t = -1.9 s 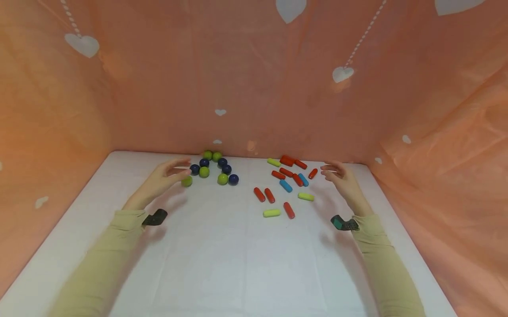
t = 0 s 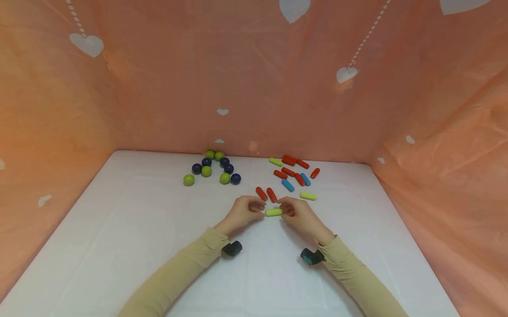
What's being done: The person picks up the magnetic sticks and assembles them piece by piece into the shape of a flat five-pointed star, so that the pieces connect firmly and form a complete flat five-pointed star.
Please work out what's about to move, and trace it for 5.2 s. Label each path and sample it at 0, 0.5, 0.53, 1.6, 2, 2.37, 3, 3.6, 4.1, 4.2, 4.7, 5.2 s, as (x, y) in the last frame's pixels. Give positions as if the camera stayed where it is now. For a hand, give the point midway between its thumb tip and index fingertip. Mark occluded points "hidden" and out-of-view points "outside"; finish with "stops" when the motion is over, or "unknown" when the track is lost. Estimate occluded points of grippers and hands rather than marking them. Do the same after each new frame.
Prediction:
yellow-green magnetic stick: (274, 212) (273, 214) (274, 214) (252, 214) (243, 217) stops
green magnetic ball: (189, 180) (189, 180) (189, 180) (189, 180) (189, 180) (189, 180) (189, 180) (189, 180) (190, 179) (189, 179) (197, 185) (219, 199)
left hand: (262, 210) (264, 213) (264, 213) (242, 214) (233, 216) (233, 215) (223, 206) (188, 176) (188, 177) (188, 178) (196, 184) (218, 197)
right hand: (276, 210) (274, 213) (274, 214) (254, 216) (244, 218) stops

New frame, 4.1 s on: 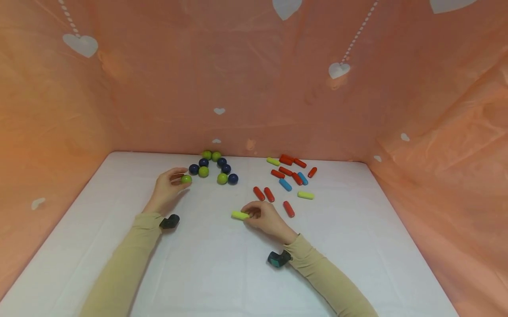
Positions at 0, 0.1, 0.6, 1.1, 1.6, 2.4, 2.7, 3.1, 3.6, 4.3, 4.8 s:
green magnetic ball: (187, 180) (186, 180) (194, 185) (217, 199) (227, 208) (230, 205) stops
left hand: (185, 178) (185, 178) (193, 184) (215, 198) (225, 206) stops
right hand: (240, 216) (240, 216) (240, 216) (240, 215) (240, 215) (241, 216) (241, 216) (248, 210) (278, 195) (284, 207) (279, 204)

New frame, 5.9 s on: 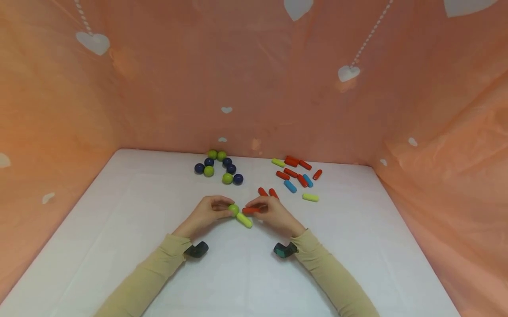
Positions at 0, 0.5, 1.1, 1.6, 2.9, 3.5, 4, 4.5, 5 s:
yellow-green magnetic stick: (245, 220) (244, 221) (244, 221) (247, 219) (246, 217) (248, 212) (249, 213) (249, 210) (250, 208)
green magnetic ball: (233, 210) (234, 211) (234, 211) (233, 212) (232, 211) (234, 214) (237, 223) (241, 224) (247, 223)
red magnetic stick: (251, 210) (249, 212) (247, 209) (246, 207) (243, 201) (240, 200) (238, 206) (235, 208) (236, 212)
right hand: (246, 211) (244, 212) (243, 211) (243, 205) (249, 200) (248, 209) (249, 207) (249, 203) (248, 208)

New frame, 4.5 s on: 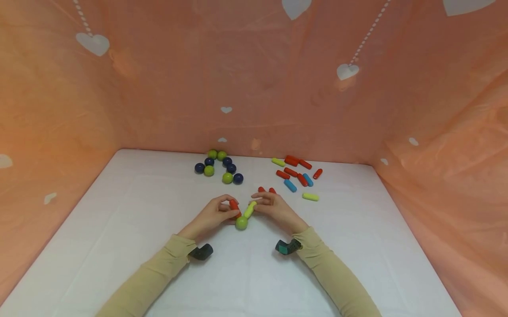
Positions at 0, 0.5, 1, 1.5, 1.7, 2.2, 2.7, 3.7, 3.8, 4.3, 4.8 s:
green magnetic ball: (241, 224) (247, 223) (249, 220) (251, 220) stops
red magnetic stick: (235, 208) (236, 211) (238, 213) (237, 217) (236, 216) (237, 216) (237, 216) (237, 217) stops
green magnetic ball: (227, 178) (227, 178) (227, 178) (227, 178) (227, 178) (227, 178) (230, 179) (238, 193) stops
left hand: (235, 210) (236, 214) (229, 206) (219, 186) (217, 178) (224, 177) (228, 180) (235, 193) stops

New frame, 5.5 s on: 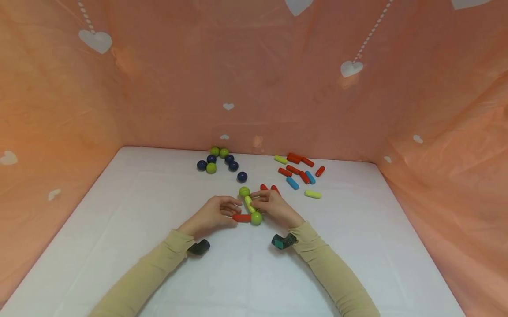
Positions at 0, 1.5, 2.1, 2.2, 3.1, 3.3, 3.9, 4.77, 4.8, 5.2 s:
red magnetic stick: (241, 218) (246, 212) (245, 210) stops
green magnetic ball: (245, 192) (257, 195) stops
dark blue magnetic ball: (242, 177) (242, 177) (242, 177) (242, 177) (242, 177) (242, 177) (237, 179) (234, 195) stops
left hand: (237, 214) (239, 208) (238, 207) (237, 207) (233, 188) (234, 176) (240, 181) (232, 193) stops
right hand: (246, 201) (251, 216) (248, 211) stops

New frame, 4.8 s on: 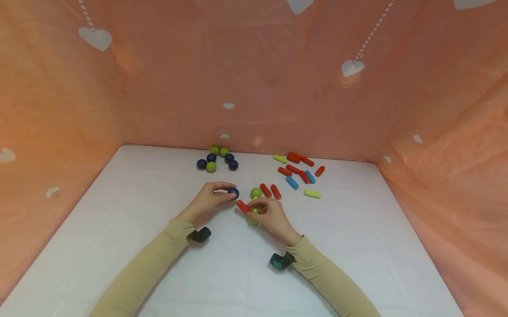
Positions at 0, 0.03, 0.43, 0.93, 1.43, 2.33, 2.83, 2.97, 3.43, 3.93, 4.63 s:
yellow-green magnetic stick: (255, 205) (255, 205) (255, 205) (255, 206) (253, 209) (248, 216) (249, 216) (249, 216) (248, 217) (249, 217) (261, 215)
green magnetic ball: (254, 218) (254, 218) (253, 218) (253, 218) (243, 222) (233, 220) (233, 220) (234, 220) (233, 220) (234, 220) (251, 225)
green magnetic ball: (256, 193) (255, 193) (256, 193) (257, 195) (261, 200) (263, 213) (262, 214) (262, 214) (263, 214) (263, 214) (268, 206)
red magnetic stick: (265, 190) (265, 190) (265, 190) (265, 190) (265, 190) (265, 189) (263, 192) (261, 192) (253, 190) (251, 190) (249, 186)
right hand: (244, 211) (244, 211) (244, 211) (250, 196) (254, 198) (261, 191) (259, 191) (257, 192) (249, 192) (249, 189) (248, 184)

